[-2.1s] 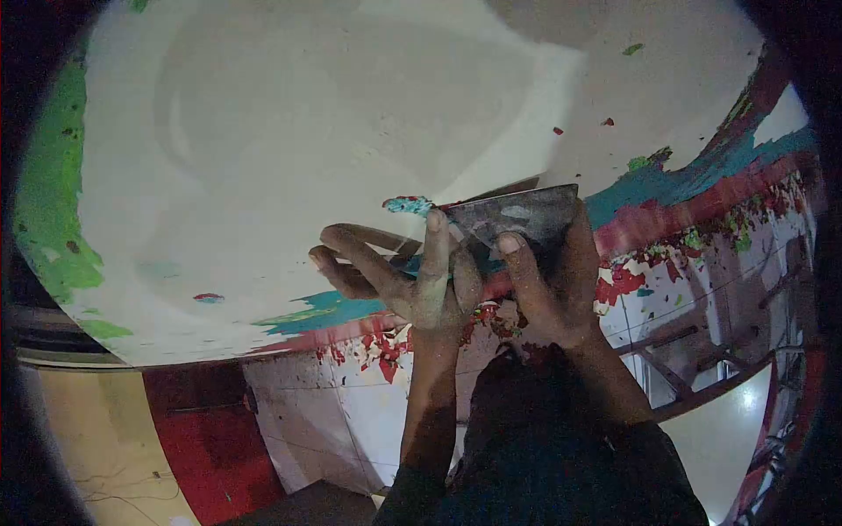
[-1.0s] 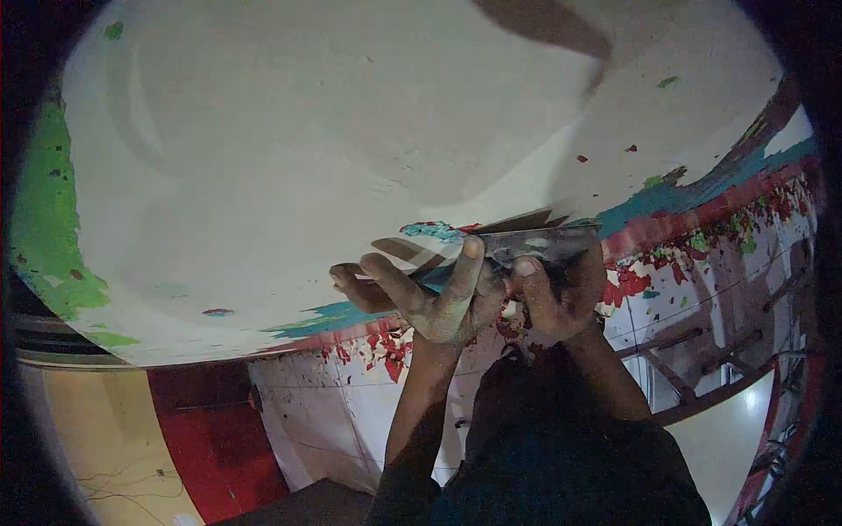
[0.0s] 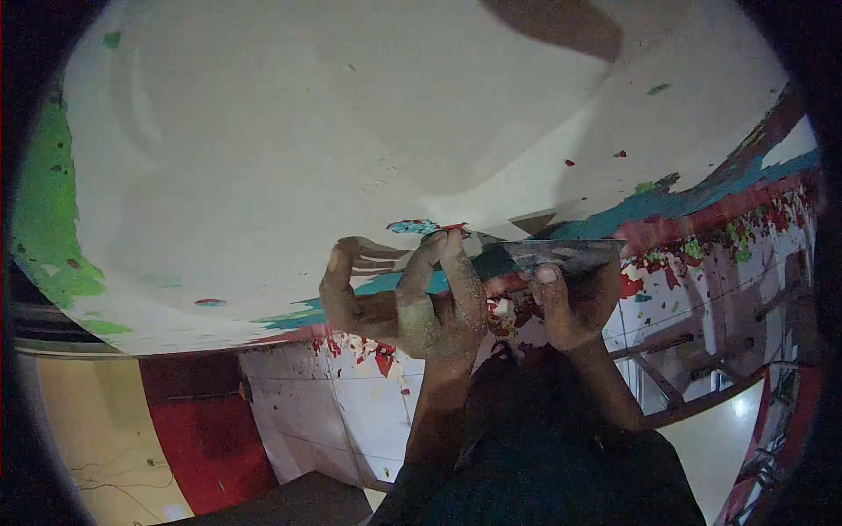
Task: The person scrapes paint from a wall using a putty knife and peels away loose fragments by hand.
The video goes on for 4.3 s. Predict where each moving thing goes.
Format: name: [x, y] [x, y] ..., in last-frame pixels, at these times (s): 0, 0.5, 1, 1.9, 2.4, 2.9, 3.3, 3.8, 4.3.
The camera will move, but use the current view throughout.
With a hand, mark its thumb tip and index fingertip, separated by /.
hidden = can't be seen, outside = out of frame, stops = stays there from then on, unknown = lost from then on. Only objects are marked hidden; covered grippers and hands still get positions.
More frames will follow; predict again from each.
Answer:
metal putty knife with wooden handle: [563, 260] [576, 265] [591, 269] [548, 316] [536, 323] [512, 307] [441, 294] stops
left hand: [435, 238]/[430, 246] [440, 242]/[425, 246] [450, 255]/[443, 274] [410, 267]/[433, 250] [440, 273]/[478, 269] [437, 245]/[497, 225] [412, 265]/[471, 235] [414, 257]/[477, 237] [418, 253]/[491, 230]
right hand: [539, 270]/[559, 241] [545, 278]/[562, 250] [560, 280]/[579, 250] [530, 315]/[551, 297] [521, 325]/[539, 314] [497, 315]/[515, 294] [442, 295]/[445, 266] [439, 292]/[441, 261] [444, 294]/[437, 263]

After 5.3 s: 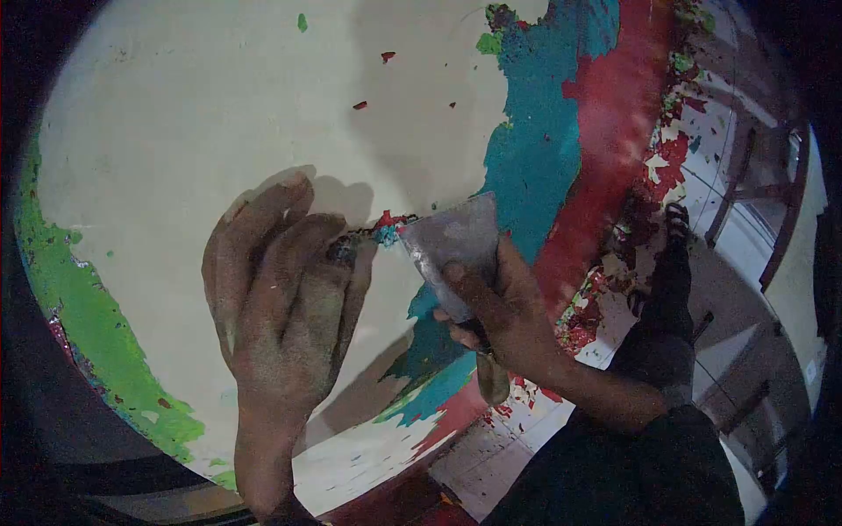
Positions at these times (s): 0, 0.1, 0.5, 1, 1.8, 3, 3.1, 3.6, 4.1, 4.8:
metal putty knife with wooden handle: [463, 266] [457, 269] [445, 274] [451, 255] [446, 257] [483, 242] [490, 247] [490, 280] [460, 263] [487, 252]
left hand: [349, 251]/[340, 229] [351, 257]/[347, 232] [358, 252]/[354, 213] [364, 252]/[362, 216] [358, 258]/[361, 207] [342, 262]/[349, 221] [349, 265]/[358, 225] [390, 317]/[386, 289] [346, 249]/[340, 193] [361, 262]/[392, 235]
right hand: [451, 262]/[456, 253] [445, 262]/[449, 253] [437, 264]/[435, 254] [437, 254]/[437, 240] [433, 260]/[437, 249] [473, 249]/[476, 224] [479, 252]/[482, 230] [475, 299]/[480, 261] [445, 266]/[452, 244] [478, 253]/[479, 238]

